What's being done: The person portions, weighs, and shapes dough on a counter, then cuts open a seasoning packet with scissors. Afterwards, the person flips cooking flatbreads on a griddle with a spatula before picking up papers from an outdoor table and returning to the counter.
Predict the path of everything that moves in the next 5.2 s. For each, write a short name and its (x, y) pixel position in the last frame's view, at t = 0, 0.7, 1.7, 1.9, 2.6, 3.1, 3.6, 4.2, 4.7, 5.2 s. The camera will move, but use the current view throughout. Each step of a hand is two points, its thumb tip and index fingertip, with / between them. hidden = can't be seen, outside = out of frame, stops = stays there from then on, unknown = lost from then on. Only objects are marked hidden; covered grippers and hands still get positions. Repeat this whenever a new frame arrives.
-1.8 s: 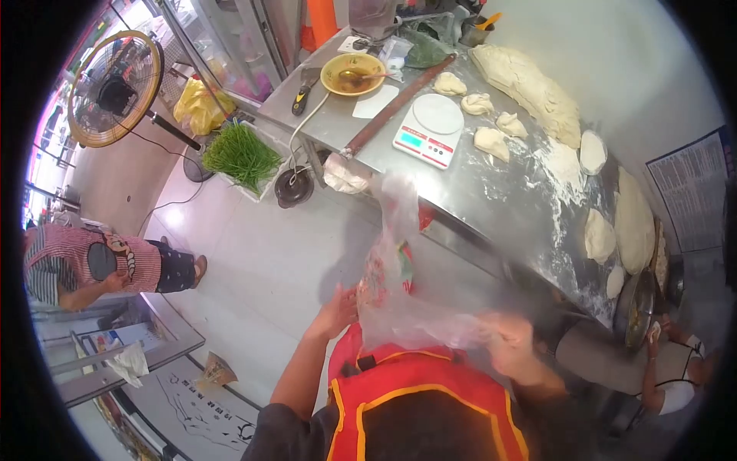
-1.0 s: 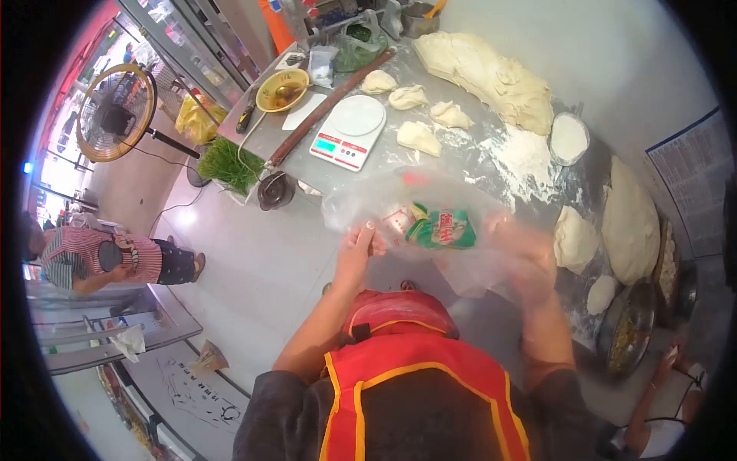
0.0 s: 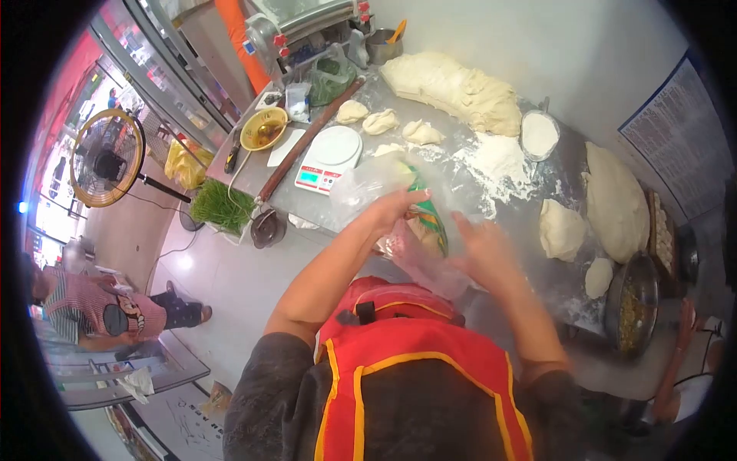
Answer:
clear plastic bag: (403, 219) (401, 151) (340, 298) (344, 304) hidden hidden hidden hidden hidden hidden
green seasoning packet: (424, 217) (384, 271) (268, 363) (263, 357) (257, 305) (249, 299) (254, 313) (300, 321) (357, 271) (368, 277)
left hand: (430, 192)/(432, 195) (315, 220)/(344, 208) (234, 368)/(237, 360) (239, 359)/(244, 351) (241, 315)/(248, 314) (242, 317)/(251, 321) (239, 350)/(246, 349) (258, 303)/(268, 286) (305, 303)/(314, 285) (305, 282)/(315, 278)
right hand: (452, 261)/(457, 215) (428, 207)/(435, 207) (365, 311)/(361, 310) (366, 294)/(365, 294) (355, 241)/(365, 233) (280, 273)/(269, 295) (261, 271)/(264, 259) (303, 310)/(304, 285) (388, 242)/(379, 224) (412, 239)/(396, 236)

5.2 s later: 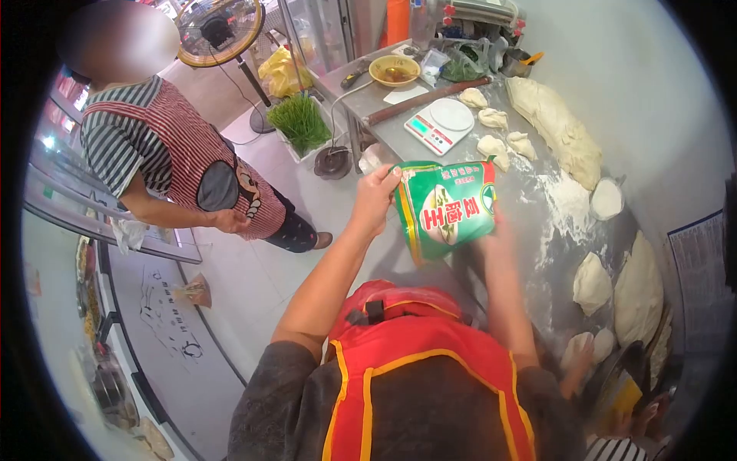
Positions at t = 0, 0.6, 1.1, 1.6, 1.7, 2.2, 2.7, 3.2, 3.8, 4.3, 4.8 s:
green seasoning packet: (447, 207) (446, 187) (426, 164) (458, 174) (476, 173) (499, 205) (496, 207) (504, 196) (508, 189) (513, 197) (554, 395)
left hand: (399, 172)/(408, 176) (423, 121)/(429, 121) (384, 111)/(390, 116) (412, 137)/(420, 137) (432, 146)/(440, 146) (498, 221)/(498, 222) (474, 211)/(472, 216) (495, 163)/(500, 164) (503, 158)/(507, 161) (513, 172)/(513, 174) (577, 370)/(567, 375)
right hand: (494, 202)/(481, 194) (457, 222)/(456, 208) (484, 170)/(486, 168) (514, 156)/(517, 157) (528, 158)/(531, 159) (525, 202)/(525, 210) (514, 183)/(513, 177) (520, 174)/(519, 175) (517, 156)/(518, 156) (531, 208)/(534, 211) (557, 411)/(557, 415)

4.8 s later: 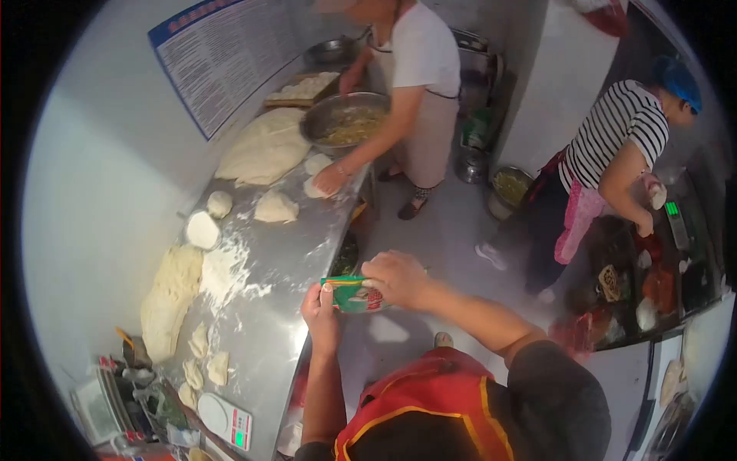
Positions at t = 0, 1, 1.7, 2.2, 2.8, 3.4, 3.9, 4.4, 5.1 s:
green seasoning packet: (357, 295) (502, 110) (486, 57) (461, 49) (403, 24) (365, 27) (352, 40) (360, 23) (390, 10)
black scissors: hidden hidden outside outside outside outside outside outside (376, 4)
left hand: (326, 285)/(336, 284) (495, 107)/(498, 108) (485, 56)/(486, 58) (458, 46)/(460, 53) (402, 26)/(400, 30) (365, 24)/(364, 28) (356, 37)/(354, 40) (359, 21)/(358, 25) (386, 11)/(384, 14)
right hand: (368, 283)/(373, 277) (514, 107)/(514, 104) (494, 57)/(495, 57) (467, 48)/(467, 47) (408, 20)/(406, 18) outside outside outside (387, 5)/(384, 3)

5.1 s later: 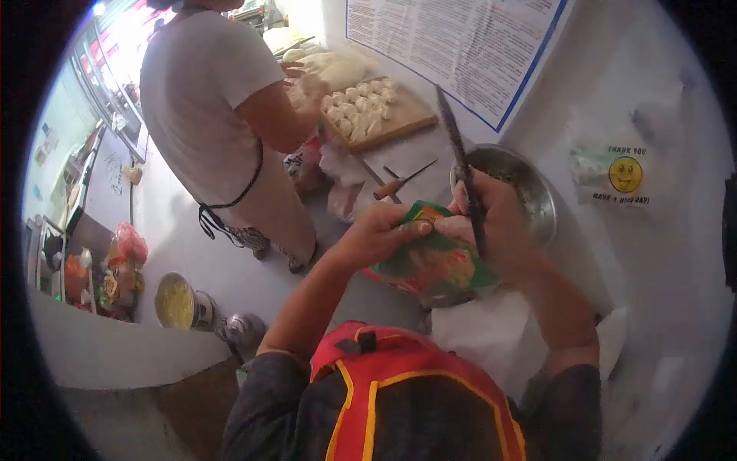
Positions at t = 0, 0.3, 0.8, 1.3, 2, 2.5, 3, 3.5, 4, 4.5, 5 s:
green seasoning packet: (432, 256) (420, 247) (409, 247) (409, 257) (406, 256) (405, 257) (400, 257) (396, 255) (396, 267) (396, 267) (397, 275)
black scissors: (463, 167) (472, 153) (521, 286) (478, 260) (478, 263) (479, 263) (480, 267) (483, 283) (463, 279) (469, 282) (462, 279)
left hand: (426, 224)/(430, 229) (412, 212)/(422, 220) (413, 213)/(417, 225) (414, 226)/(419, 237) (411, 227)/(414, 237) (407, 227)/(412, 237) (403, 226)/(411, 237) (394, 222)/(400, 233) (403, 238)/(407, 248) (404, 238)/(408, 251) (403, 248)/(407, 258)
right hand: (442, 227)/(468, 211) (442, 213)/(463, 203) (494, 284)/(520, 274) (464, 287)/(499, 268) (465, 288)/(499, 270) (468, 287)/(496, 276) (469, 299)/(498, 280) (468, 314)/(495, 293) (448, 307)/(482, 288) (474, 302)/(486, 289) (467, 297)/(483, 286)

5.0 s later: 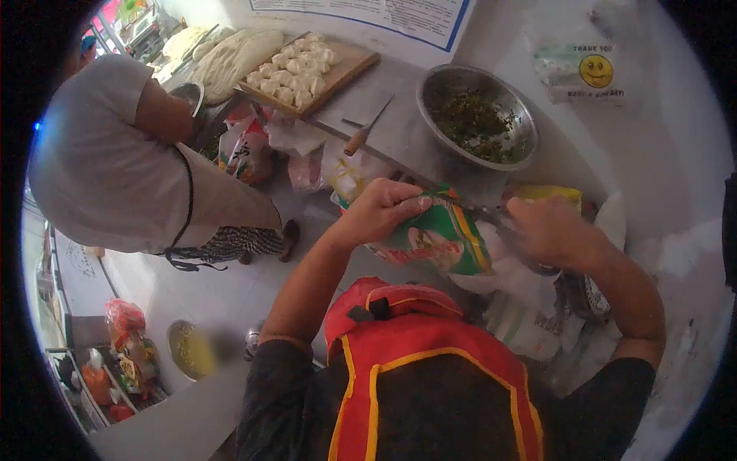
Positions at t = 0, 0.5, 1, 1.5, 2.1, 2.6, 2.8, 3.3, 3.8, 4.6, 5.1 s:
green seasoning packet: (428, 236) (419, 238) (378, 231) (332, 207) (354, 161) (302, 212) (251, 266) (155, 361) (108, 356) (59, 236) (68, 188)
black scissors: (493, 214) (456, 209) (469, 171) (614, 14) outside hidden hidden hidden hidden hidden hidden
left hand: (426, 204)/(430, 212) (416, 207)/(422, 216) (349, 212)/(352, 212) (300, 189)/(306, 193) (311, 151)/(317, 153) (253, 224)/(263, 219) (210, 285)/(220, 274) (143, 374)/(149, 368) (100, 375)/(102, 369) (52, 240)/(56, 238) (63, 186)/(67, 185)
right hand: (511, 234)/(521, 216) (472, 250)/(493, 217) (471, 193)/(483, 179) (623, 30)/(625, 15) unknown

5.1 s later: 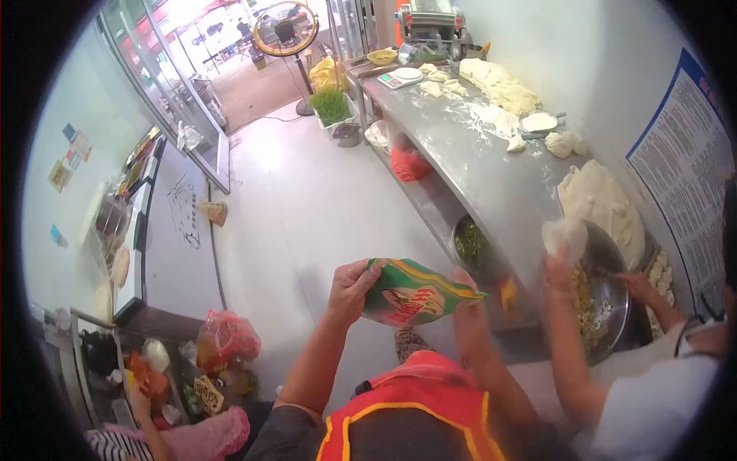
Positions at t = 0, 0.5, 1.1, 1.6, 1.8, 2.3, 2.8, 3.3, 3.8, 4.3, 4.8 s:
green seasoning packet: (415, 294) (381, 136) (409, 75) (421, 81) (425, 87) hidden hidden hidden hidden hidden hidden
left hand: (378, 265)/(391, 267) (361, 110)/(370, 116) (397, 60)/(404, 66) (403, 71)/(407, 75) (367, 96)/(370, 100) (270, 159)/(268, 164) (250, 115)/(252, 118) (221, 134)/(222, 134) (223, 79)/(224, 81) (218, 73)/(218, 74) (209, 74)/(207, 75)
right hand: (451, 303)/(456, 276) (417, 134)/(410, 134) (433, 68)/(434, 73) (444, 67)/(443, 76) (442, 68)/(439, 76) (417, 57)/(426, 58) (306, 57)/(307, 58) (258, 73)/(261, 74) (264, 84)/(267, 85) (245, 61)/(246, 61) (221, 68)/(221, 68)

